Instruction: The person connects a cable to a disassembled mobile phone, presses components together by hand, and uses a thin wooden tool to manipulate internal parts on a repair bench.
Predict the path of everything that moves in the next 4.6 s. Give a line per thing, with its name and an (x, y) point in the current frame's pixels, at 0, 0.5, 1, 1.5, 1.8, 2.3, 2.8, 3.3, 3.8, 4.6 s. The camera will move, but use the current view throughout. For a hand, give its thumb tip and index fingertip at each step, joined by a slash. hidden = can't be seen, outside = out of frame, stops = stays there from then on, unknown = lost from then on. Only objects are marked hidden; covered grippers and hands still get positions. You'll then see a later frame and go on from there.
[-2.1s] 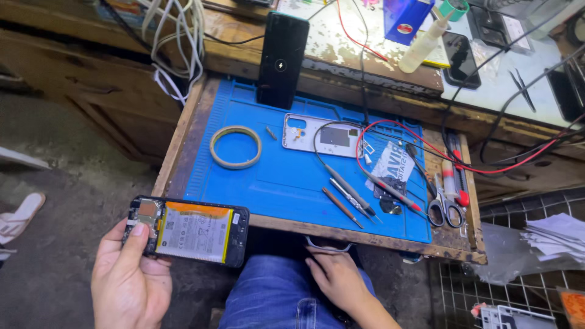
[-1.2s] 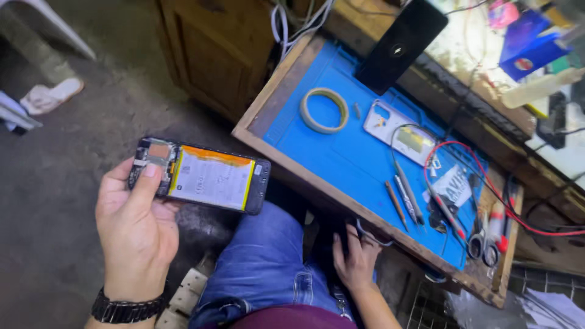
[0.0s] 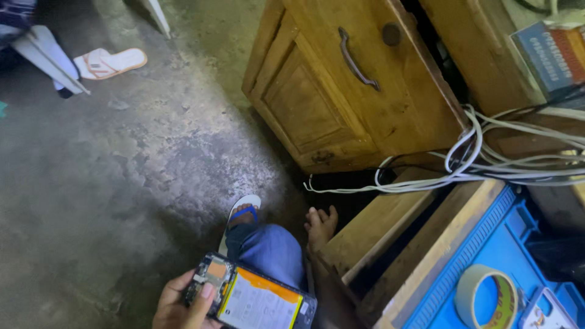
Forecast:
black phone with exposed battery: (251, 298) (230, 290) (249, 260) (250, 227) (220, 306) outside outside outside outside outside
white charging cables: (393, 187) (384, 199) (369, 234) (363, 197) (332, 244) outside outside outside outside outside
left hand: (207, 290)/(200, 275) (186, 284)/(178, 270) (208, 240)/(209, 223) (210, 206)/(212, 190) (197, 281)/(202, 250) outside outside outside outside outside
right hand: (312, 210)/(331, 206) (307, 187)/(304, 185) (324, 214)/(313, 212) (303, 201)/(291, 197) (276, 267)/(294, 237) outside outside outside outside outside

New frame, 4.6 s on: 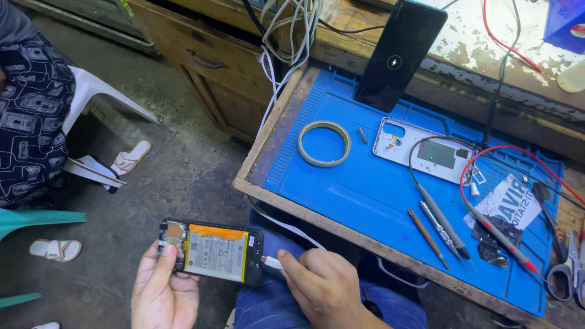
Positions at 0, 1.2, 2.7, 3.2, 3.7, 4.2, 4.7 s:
black phone with exposed battery: (210, 251) (201, 254) (282, 246) (319, 185) (314, 161) (304, 170) (315, 185)
white charging cables: (270, 218) (276, 264) (297, 307) (302, 268) (261, 75) stops
left hand: (167, 250)/(166, 239) (167, 251)/(147, 241) (265, 255)/(245, 213) (324, 248)/(300, 168) (320, 211)/(306, 152) (305, 214)/(291, 157) (341, 231)/(300, 161)
right hand: (283, 272)/(279, 256) (271, 283)/(276, 234) (301, 297)/(272, 230) (323, 233)/(321, 155) (327, 195)/(318, 143) (320, 198)/(311, 146) (335, 205)/(309, 160)

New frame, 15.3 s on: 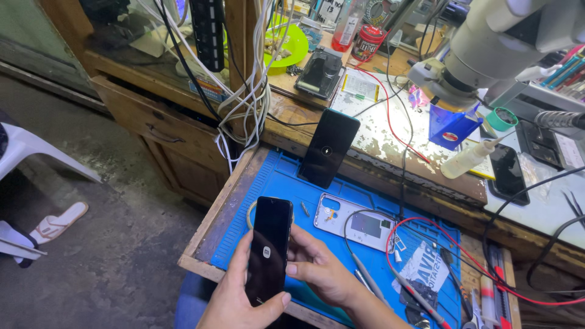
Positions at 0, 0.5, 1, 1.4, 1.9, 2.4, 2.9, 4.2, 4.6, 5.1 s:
black phone with exposed battery: (269, 252) (274, 256) (279, 250) (281, 248) (280, 251) (278, 252) (277, 253) (279, 255) stops
left hand: (284, 296)/(252, 231) (281, 302)/(250, 230) (279, 293)/(248, 221) (282, 291)/(252, 218) (281, 296)/(251, 221) (279, 295)/(247, 223) (283, 297)/(257, 233) stops
right hand: (290, 271)/(272, 224) (310, 246)/(286, 224) (326, 223)/(304, 217) (328, 221)/(307, 217) (329, 223)/(308, 219) (329, 224)/(308, 210) (306, 253)/(298, 210) (306, 260)/(296, 213) stops

